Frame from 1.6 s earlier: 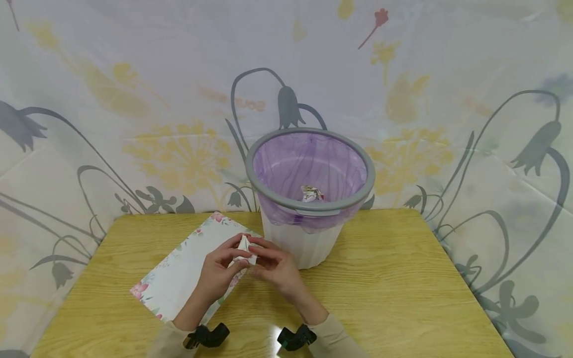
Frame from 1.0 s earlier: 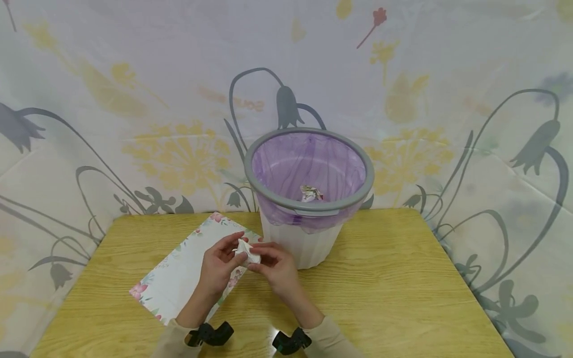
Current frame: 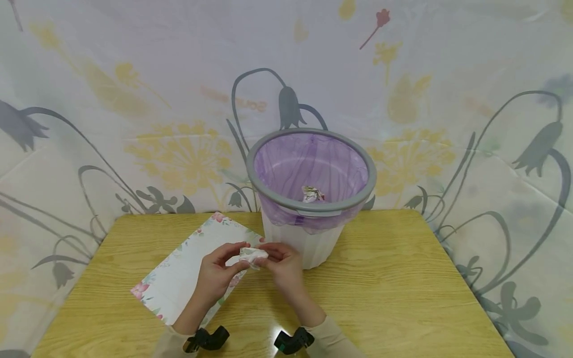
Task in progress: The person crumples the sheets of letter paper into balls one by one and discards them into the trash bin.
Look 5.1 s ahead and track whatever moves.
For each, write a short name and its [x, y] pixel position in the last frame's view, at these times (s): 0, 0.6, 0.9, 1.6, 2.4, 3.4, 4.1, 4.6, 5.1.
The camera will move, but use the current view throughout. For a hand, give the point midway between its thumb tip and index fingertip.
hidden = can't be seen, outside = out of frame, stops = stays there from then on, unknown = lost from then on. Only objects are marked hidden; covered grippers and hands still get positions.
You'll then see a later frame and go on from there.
crumpled white paper ball: [250, 257] [244, 258] [243, 258] [241, 259] [239, 259] [238, 260] [228, 247] [224, 213] [226, 183]
left hand: [252, 253] [242, 253] [241, 255] [238, 255] [236, 256] [236, 257] [225, 244] [221, 213] [223, 181]
right hand: [259, 252] [267, 254] [282, 258] [339, 251] [394, 204] [390, 178] [372, 171] stops

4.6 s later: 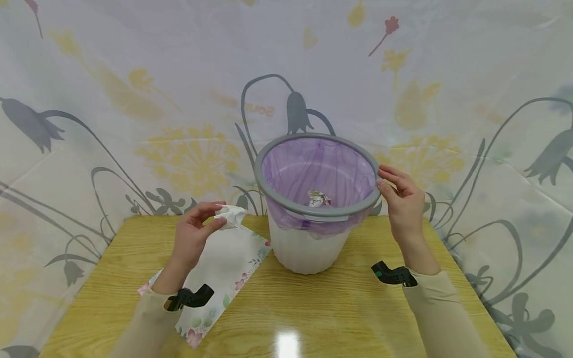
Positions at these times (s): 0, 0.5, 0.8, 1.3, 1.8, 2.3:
crumpled white paper ball: [231, 216] [233, 186] [241, 173] [258, 161] [278, 148] [303, 151]
left hand: [228, 215] [231, 184] [235, 168] [253, 156] [275, 146] [301, 147]

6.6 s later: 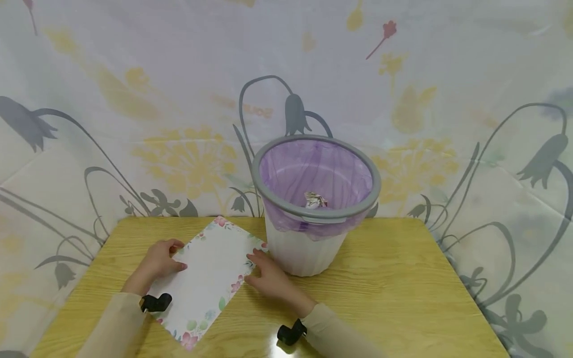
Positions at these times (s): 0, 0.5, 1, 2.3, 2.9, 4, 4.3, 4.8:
floral-bordered letter paper: [203, 278] [203, 279] [203, 278] [215, 279] [213, 283] [219, 274] stops
left hand: [189, 255] [189, 257] [191, 257] [215, 260] [218, 265] [224, 268] [218, 261] [201, 267]
right hand: [249, 266] [248, 274] [240, 278] [238, 276] [244, 243] [233, 250] [237, 249] [244, 251]

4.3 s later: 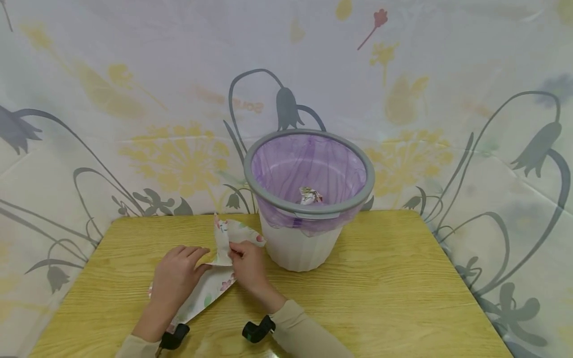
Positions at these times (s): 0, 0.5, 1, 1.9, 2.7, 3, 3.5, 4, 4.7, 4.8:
floral-bordered letter paper: [213, 271] [214, 270] [215, 270] [214, 271] [209, 271] [210, 271] [217, 262] [219, 262] [223, 259] [225, 259]
left hand: [214, 259] [196, 266] [211, 257] [211, 260] [198, 262] [201, 262] [202, 257] [208, 253] stops
right hand: [232, 247] [239, 249] [237, 259] [234, 260] [240, 249] [233, 260] [238, 253] [239, 251] [241, 256] [242, 257]

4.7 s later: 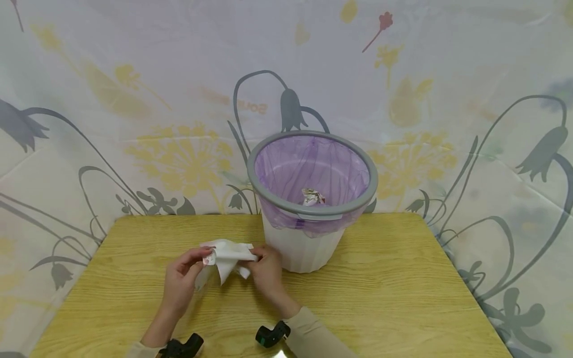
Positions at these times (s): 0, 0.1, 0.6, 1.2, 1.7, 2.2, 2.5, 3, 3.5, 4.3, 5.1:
floral-bordered letter paper: [226, 259] [227, 259] [223, 267] [228, 265] [225, 267] [224, 270] stops
left hand: [212, 255] [212, 254] [224, 259] [232, 261] [226, 263] [224, 268] [226, 270] [231, 269] [228, 264] stops

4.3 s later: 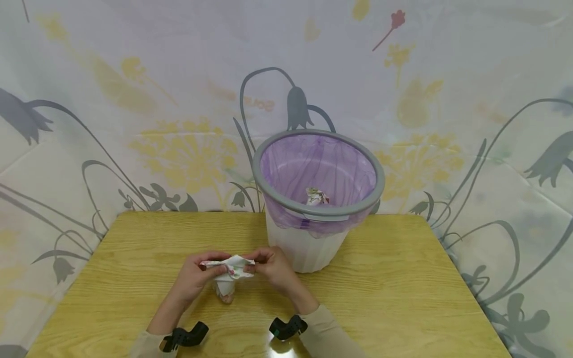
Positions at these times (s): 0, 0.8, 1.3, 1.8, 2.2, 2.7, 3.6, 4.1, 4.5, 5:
floral-bordered letter paper: [228, 272] [229, 272] [229, 270] [226, 263] [229, 258] [233, 262] [235, 260] [235, 263] [236, 266] [235, 268]
right hand: [245, 263] [247, 261] [246, 257] [242, 250] [241, 248] [242, 249] [240, 246] [240, 252] [239, 257] [239, 259]

